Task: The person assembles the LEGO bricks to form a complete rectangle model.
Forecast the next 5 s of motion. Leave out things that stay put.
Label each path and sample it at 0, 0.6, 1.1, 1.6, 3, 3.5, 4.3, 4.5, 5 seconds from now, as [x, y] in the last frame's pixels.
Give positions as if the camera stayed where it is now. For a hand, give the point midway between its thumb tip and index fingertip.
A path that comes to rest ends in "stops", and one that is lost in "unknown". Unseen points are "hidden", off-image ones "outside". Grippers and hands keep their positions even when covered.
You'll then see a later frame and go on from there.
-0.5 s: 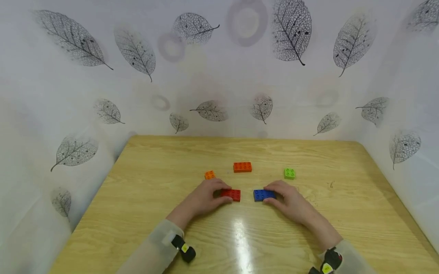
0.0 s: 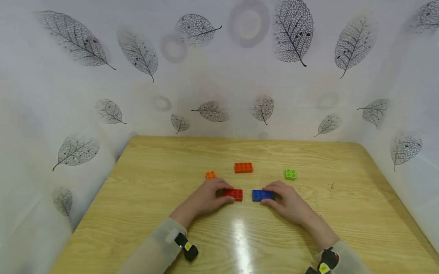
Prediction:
right hand: [262, 196] [258, 197] [255, 196] [255, 196] [253, 171] [249, 168] stops

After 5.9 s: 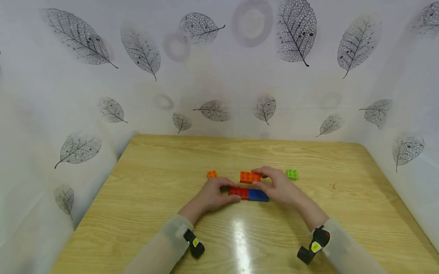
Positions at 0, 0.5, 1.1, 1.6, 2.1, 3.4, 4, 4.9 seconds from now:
long orange brick: [250, 177] [253, 180] [250, 187] [250, 190] stops
right hand: [252, 179] [254, 181] [252, 188] [251, 190] stops

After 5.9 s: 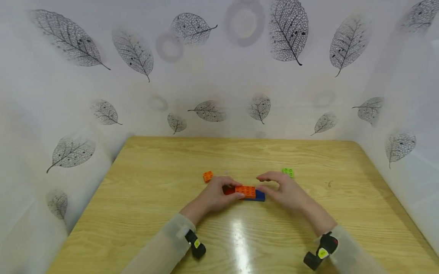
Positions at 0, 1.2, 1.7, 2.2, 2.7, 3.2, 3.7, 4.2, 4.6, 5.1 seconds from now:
small green brick: [288, 172] [288, 172] [288, 172] [288, 173] [286, 171] [280, 173] [276, 175] [273, 178] [268, 183] [263, 188]
right hand: [258, 184] [279, 170] [284, 170] [285, 173] [284, 172] [278, 173] [273, 177] [270, 180] [265, 185] [260, 190]

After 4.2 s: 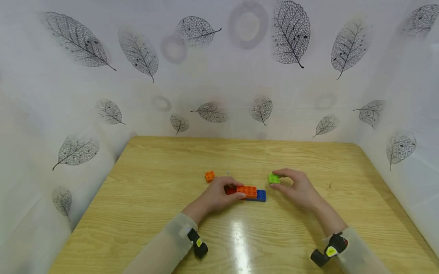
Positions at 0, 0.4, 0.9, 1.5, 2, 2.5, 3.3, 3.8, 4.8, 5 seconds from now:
small green brick: [274, 178] [270, 183] [265, 188] [262, 190] stops
left hand: [245, 192] [245, 191] [245, 191] [245, 191] [245, 191] [245, 191] [245, 191] [246, 192] [238, 182] [232, 178]
right hand: [271, 181] [267, 186] [261, 190] [259, 192] stops

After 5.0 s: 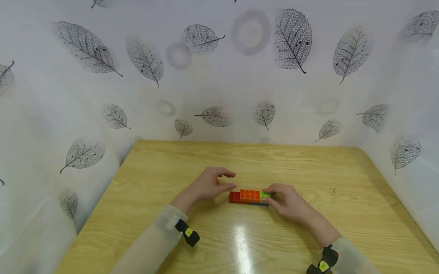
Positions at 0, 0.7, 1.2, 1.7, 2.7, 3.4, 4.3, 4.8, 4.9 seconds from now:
small orange brick: [217, 181] [217, 181] [213, 180] [214, 179] [229, 184] [236, 193] stops
left hand: [235, 181] [218, 177] [217, 179] [217, 180] [232, 186] [239, 194] stops

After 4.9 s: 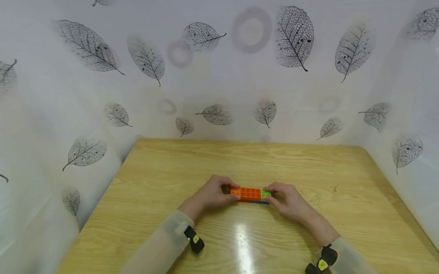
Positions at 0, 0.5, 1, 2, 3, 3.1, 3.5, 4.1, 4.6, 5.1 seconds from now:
long red brick: [241, 200] [241, 200] [241, 200] [241, 197] [241, 195] [241, 195] [241, 193] [242, 189] stops
long blue brick: [260, 202] [260, 202] [261, 202] [259, 198] [261, 196] [260, 196] [260, 193] [260, 190] stops
long orange brick: [251, 194] [250, 194] [251, 194] [251, 189] [251, 187] [251, 187] [251, 185] [251, 182] stops
small green brick: [265, 194] [266, 193] [266, 194] [266, 189] [266, 188] [265, 188] [266, 186] [265, 183] stops
small orange brick: [236, 192] [235, 192] [236, 192] [236, 187] [237, 188] [236, 188] [236, 185] [236, 182] stops
left hand: [239, 193] [240, 193] [240, 194] [240, 186] [241, 191] [240, 191] [241, 188] [241, 187] stops
right hand: [263, 196] [263, 196] [263, 196] [263, 189] [264, 192] [263, 191] [263, 190] [263, 186] stops

